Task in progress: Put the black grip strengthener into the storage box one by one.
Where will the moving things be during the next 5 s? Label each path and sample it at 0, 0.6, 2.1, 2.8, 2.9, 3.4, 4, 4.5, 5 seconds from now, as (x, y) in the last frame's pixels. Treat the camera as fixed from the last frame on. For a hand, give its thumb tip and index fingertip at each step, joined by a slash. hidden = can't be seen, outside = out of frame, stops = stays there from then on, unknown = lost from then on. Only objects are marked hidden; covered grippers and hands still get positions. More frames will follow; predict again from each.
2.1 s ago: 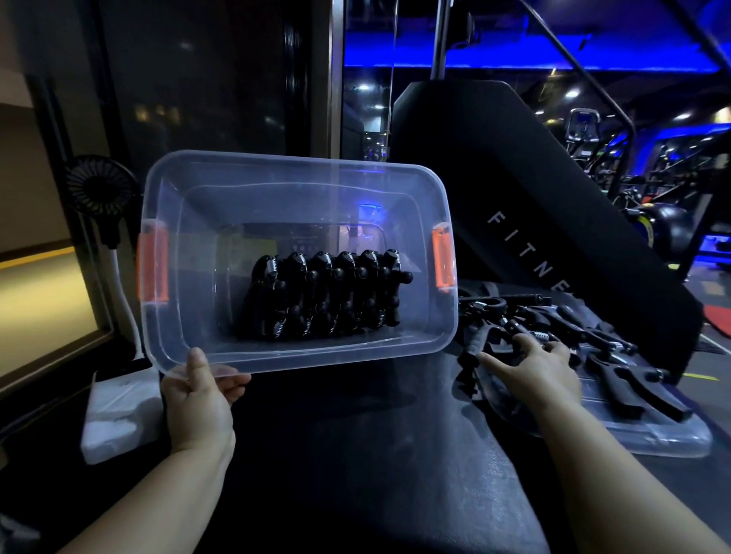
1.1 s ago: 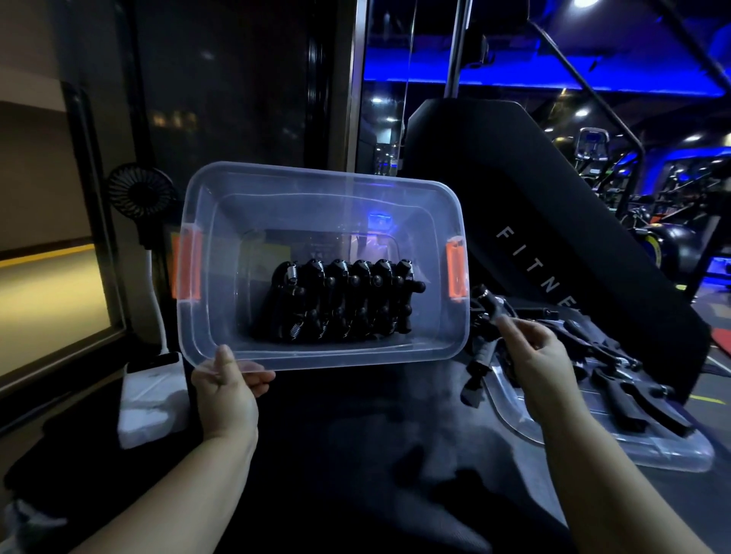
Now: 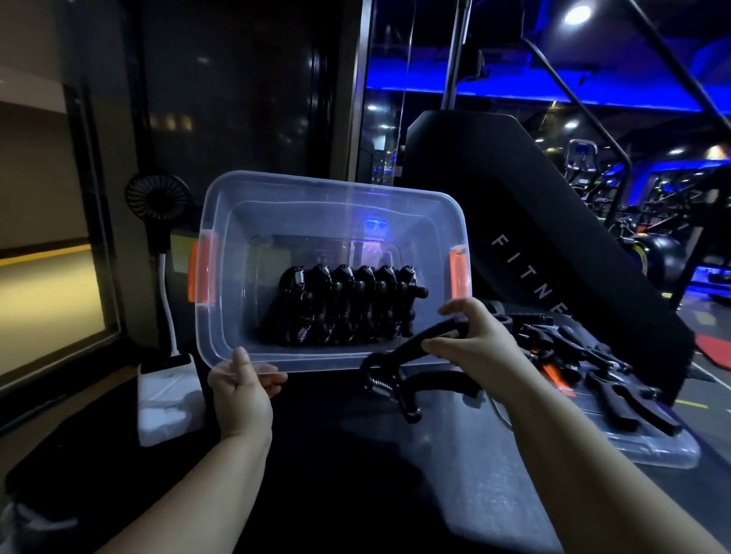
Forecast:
black grip strengthener: (413, 368) (393, 389) (347, 318) (274, 304) (273, 303) (267, 304) (271, 304) (280, 304) (280, 303)
left hand: (231, 348)/(270, 367) (233, 349)/(256, 364) (226, 354)/(244, 359) (229, 358)/(247, 363) (230, 358)/(249, 363) (230, 357)/(251, 362) (231, 358)/(248, 364) stops
right hand: (424, 346)/(436, 314) (379, 341)/(389, 318) (350, 304)/(353, 266) (279, 291)/(279, 267) (277, 291)/(279, 269) (263, 296)/(265, 268) (254, 334)/(252, 305) (262, 331)/(260, 306) (261, 325)/(262, 305)

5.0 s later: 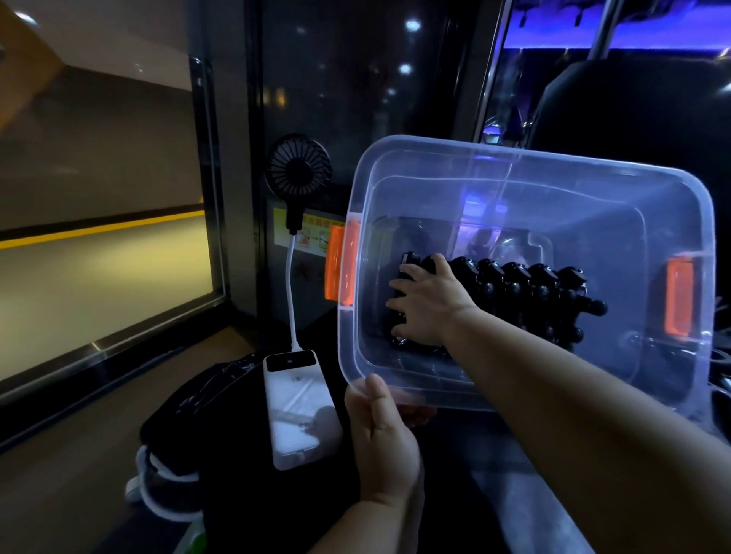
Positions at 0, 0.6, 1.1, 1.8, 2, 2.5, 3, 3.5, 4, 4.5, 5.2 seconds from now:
clear plastic storage box with orange latches: (523, 276) (519, 276) (510, 276) (505, 274) (504, 276) (501, 276) (505, 277) (504, 277) (504, 277) (507, 278) (514, 278)
black grip strengthener: hidden hidden hidden (707, 425) (707, 425) (707, 434) outside (727, 449) outside outside (506, 303)
left hand: (366, 375)/(388, 386) (366, 371)/(387, 375) (363, 368)/(383, 379) (375, 362)/(394, 387) (374, 363)/(394, 388) (372, 362)/(388, 386) (372, 363)/(383, 382) (372, 363)/(384, 381) (371, 362)/(384, 380) (373, 364)/(393, 380) (379, 367)/(388, 375)
right hand: (387, 325)/(384, 299) (381, 317)/(378, 280) (487, 314)/(482, 301) outside (708, 406)/outside (674, 421)/(729, 414) (726, 415)/outside (697, 452)/outside (724, 438)/outside outside (512, 301)/(511, 274)

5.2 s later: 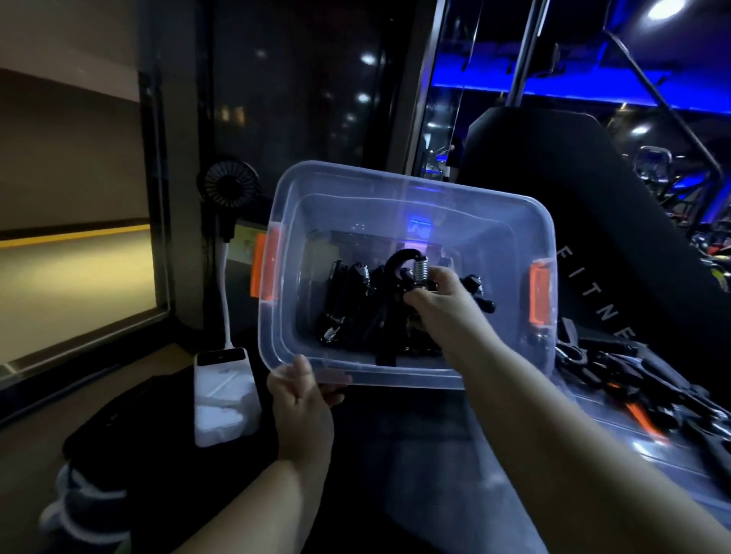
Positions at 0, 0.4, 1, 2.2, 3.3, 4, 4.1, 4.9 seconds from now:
clear plastic storage box with orange latches: (407, 279) (407, 279) (401, 275) (407, 276) (399, 280) (400, 284) (399, 283) (393, 284)
black grip strengthener: (403, 299) (338, 299) (322, 299) (326, 303) stops
black grip strengthener: outside outside outside outside outside outside outside (718, 456)
left hand: (295, 355)/(304, 363) (294, 357)/(307, 364) (297, 360)/(306, 370) (295, 356)/(303, 369) (294, 352)/(323, 372) (350, 362)/(348, 376) (363, 362)/(362, 373) (368, 365)/(385, 376)
right hand: (404, 297)/(406, 276) (344, 299)/(347, 254) (320, 290)/(336, 268) (352, 294)/(365, 261) (595, 396)/(611, 392) (600, 402)/(613, 396) (605, 402)/(615, 396) (699, 422)/(707, 455)

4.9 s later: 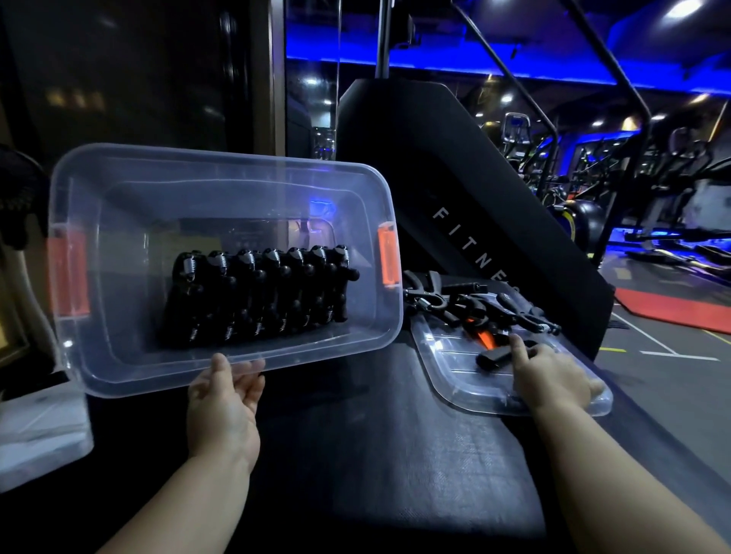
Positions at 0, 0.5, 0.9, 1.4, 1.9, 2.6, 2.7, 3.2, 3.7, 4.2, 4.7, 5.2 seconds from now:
clear plastic storage box with orange latches: (232, 266) (233, 265) (235, 268) (240, 269) (241, 267) (239, 267) (238, 266) (235, 270) (244, 272) (252, 270) (244, 263) (243, 262)
black grip strengthener: (528, 359) (508, 363) (492, 360) (485, 358) (483, 340) (454, 327) (449, 325) (327, 256) (292, 241) (212, 249) stops
left hand: (217, 353)/(237, 360) (217, 354)/(230, 359) (215, 357)/(236, 365) (216, 356)/(237, 364) (216, 357)/(237, 364) (216, 355)/(236, 363) (217, 356)/(235, 364) (208, 363)/(237, 368) (206, 367)/(227, 368) (215, 370)/(234, 380) (212, 368)/(235, 377) (211, 364)/(223, 370)
right hand: (517, 336)/(530, 360) (495, 348)/(515, 361) (498, 389)/(495, 359) (481, 376)/(493, 356) (480, 362)/(486, 355) (458, 338)/(464, 357) (447, 334)/(459, 355) (330, 269)/(345, 272) (286, 245)/(305, 242) (212, 251)/(230, 245) (200, 253)/(232, 235) (244, 259)/(273, 241)

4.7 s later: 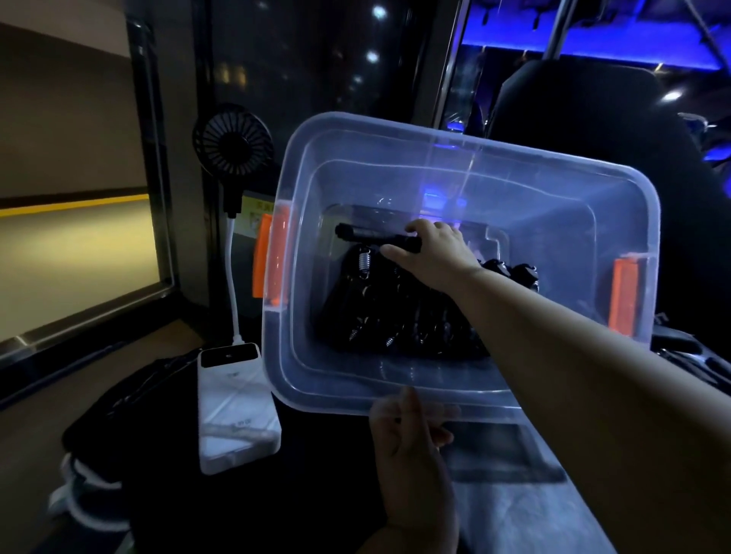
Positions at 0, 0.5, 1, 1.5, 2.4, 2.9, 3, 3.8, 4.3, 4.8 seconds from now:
black grip strengthener: hidden hidden hidden (654, 381) (655, 390) (683, 424) (684, 425) (684, 427) (696, 446) (704, 457)
left hand: (412, 394)/(423, 404) (403, 385)/(415, 395) (402, 377)/(408, 384) (404, 377)/(416, 387) (404, 376)/(417, 388) (405, 376)/(414, 386) stops
right hand: (382, 246)/(408, 229) (439, 265)/(462, 246) (681, 354)/(670, 359) (618, 379)/(638, 353) (600, 379)/(651, 396) (615, 417)/(698, 444) (614, 416)/(697, 446) (658, 388)/(663, 383) (664, 410)/(660, 392) (670, 436)/(715, 434)

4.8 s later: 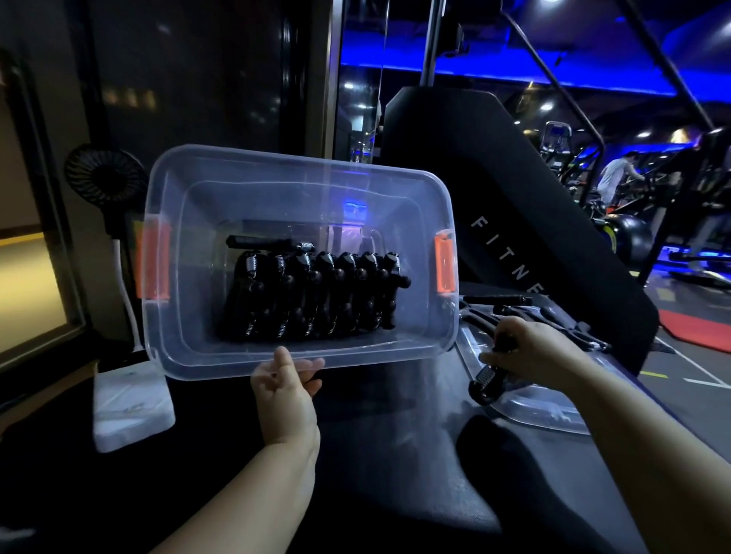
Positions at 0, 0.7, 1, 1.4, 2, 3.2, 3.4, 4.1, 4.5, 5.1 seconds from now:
black grip strengthener: (497, 368) (476, 316) (401, 273) (356, 238) (350, 244) (347, 245) (349, 245) (357, 247) stops
left hand: (275, 347)/(285, 356) (275, 349)/(291, 357) (275, 351)/(294, 357) (275, 352)/(288, 354) (268, 353)/(303, 359) (268, 352)/(298, 359) (267, 353)/(297, 360) (265, 351)/(289, 357) (265, 350)/(289, 358) (264, 351)/(295, 360)
right hand: (479, 359)/(503, 351) (470, 320)/(481, 295) (394, 275)/(408, 256) (354, 244)/(357, 227) (346, 249)/(348, 238) (337, 246)/(341, 239) (342, 244)/(345, 232) (484, 301)/(480, 307) (480, 336)/(486, 327) (478, 332)/(493, 335)

